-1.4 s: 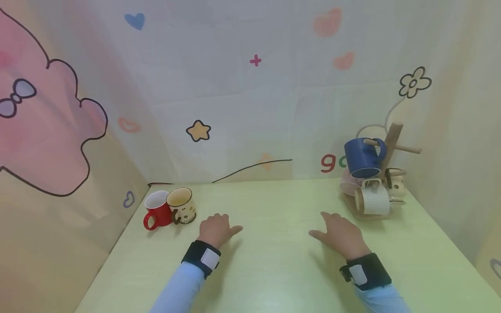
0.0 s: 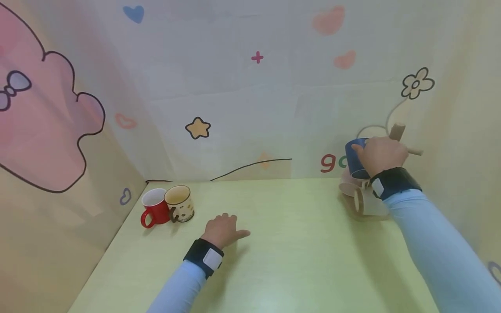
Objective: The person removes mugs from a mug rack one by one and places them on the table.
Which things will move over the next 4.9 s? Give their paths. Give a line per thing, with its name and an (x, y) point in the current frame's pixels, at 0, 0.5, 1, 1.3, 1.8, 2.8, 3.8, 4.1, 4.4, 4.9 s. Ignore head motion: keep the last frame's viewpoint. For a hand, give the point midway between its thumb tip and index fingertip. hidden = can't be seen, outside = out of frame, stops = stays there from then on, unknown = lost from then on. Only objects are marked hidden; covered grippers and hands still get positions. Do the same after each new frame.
dark blue mug: (358, 158) (355, 158) (354, 159) (357, 160) (355, 162) (359, 166) (371, 169) (374, 169) (376, 169) (382, 170)
wooden mug rack: (395, 136) (394, 135) (394, 135) (391, 140) (393, 134) (383, 136) (375, 142) (375, 142) (373, 144) (372, 151)
right hand: (360, 155) (366, 152) (367, 157) (366, 158) (364, 152) (369, 155) (377, 154) (379, 155) (380, 155) (385, 154)

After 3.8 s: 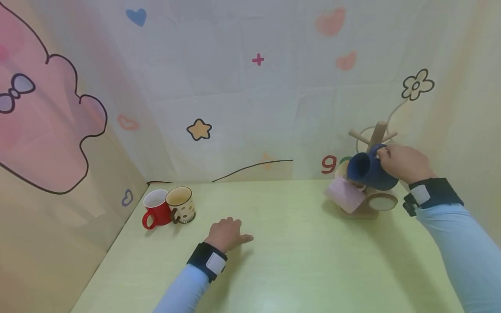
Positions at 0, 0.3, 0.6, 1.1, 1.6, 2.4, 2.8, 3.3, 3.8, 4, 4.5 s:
dark blue mug: (372, 170) (375, 170) (377, 170) (383, 171) (386, 172) stops
wooden mug rack: (376, 143) (375, 143) (374, 145) (373, 152) (373, 155) (373, 154) (373, 154) (372, 154) (371, 159) stops
right hand: (377, 155) (380, 156) (381, 156) (385, 155) (388, 155) (388, 154) (387, 154) (388, 150) (391, 149) (401, 148) (404, 172)

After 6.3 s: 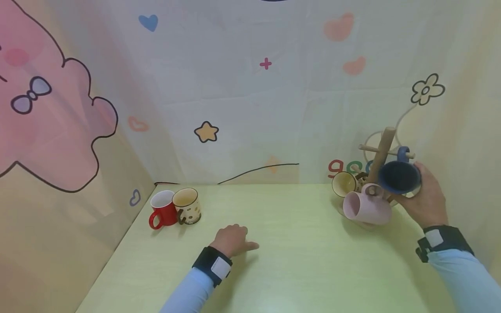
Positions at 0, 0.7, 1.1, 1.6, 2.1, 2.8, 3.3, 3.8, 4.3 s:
dark blue mug: (399, 177) (421, 176) (426, 178) (408, 192) (364, 204) (324, 229) (304, 249) (292, 269) (293, 272)
left hand: (255, 237) (257, 237) (257, 237) (258, 237) (257, 236) (260, 235) (266, 232) (277, 242) (279, 258)
right hand: (395, 178) (409, 177) (412, 178) (392, 192) (353, 204) (318, 225) (302, 244) (293, 262) (294, 263)

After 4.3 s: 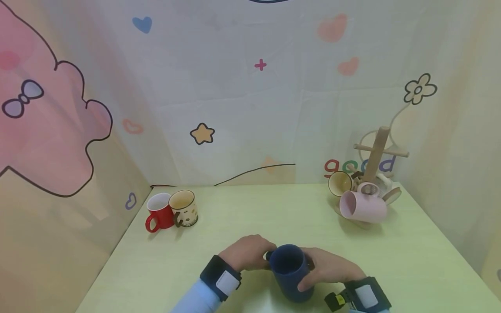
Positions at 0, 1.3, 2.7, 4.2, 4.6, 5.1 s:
dark blue mug: (291, 272) (284, 255) (229, 207) (211, 210) stops
left hand: (277, 258) (269, 250) (229, 214) (213, 213) (213, 213) (214, 220)
right hand: (291, 264) (298, 249) (310, 249) unknown

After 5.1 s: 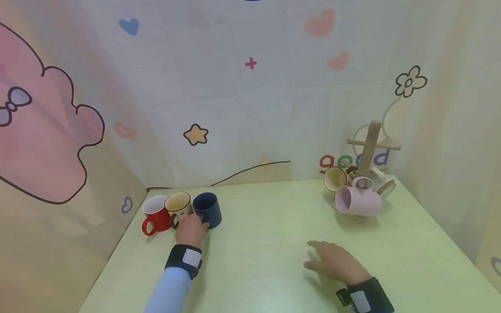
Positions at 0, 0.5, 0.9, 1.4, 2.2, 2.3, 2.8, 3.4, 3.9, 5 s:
left hand: (211, 221) (216, 230) (228, 234) (240, 240) (246, 242) stops
right hand: (306, 249) (306, 249) (307, 247) (319, 234) (349, 213) (351, 210) (350, 203) stops

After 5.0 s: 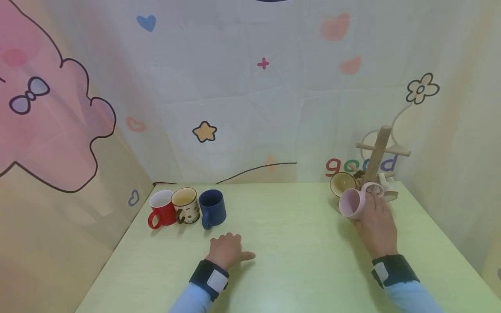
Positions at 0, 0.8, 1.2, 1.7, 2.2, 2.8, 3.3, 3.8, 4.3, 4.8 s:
pink mug: (359, 203) (350, 208) (340, 216) (324, 228) (306, 248) (293, 273) (292, 279) (295, 280) (298, 278) (300, 271)
left hand: (250, 243) (252, 245) (253, 244) (258, 242) (266, 240) (279, 249) (285, 260) stops
right hand: (355, 204) (349, 210) (340, 211) (324, 219) (306, 237) (294, 256) (293, 264) (296, 264) (298, 259) (303, 249)

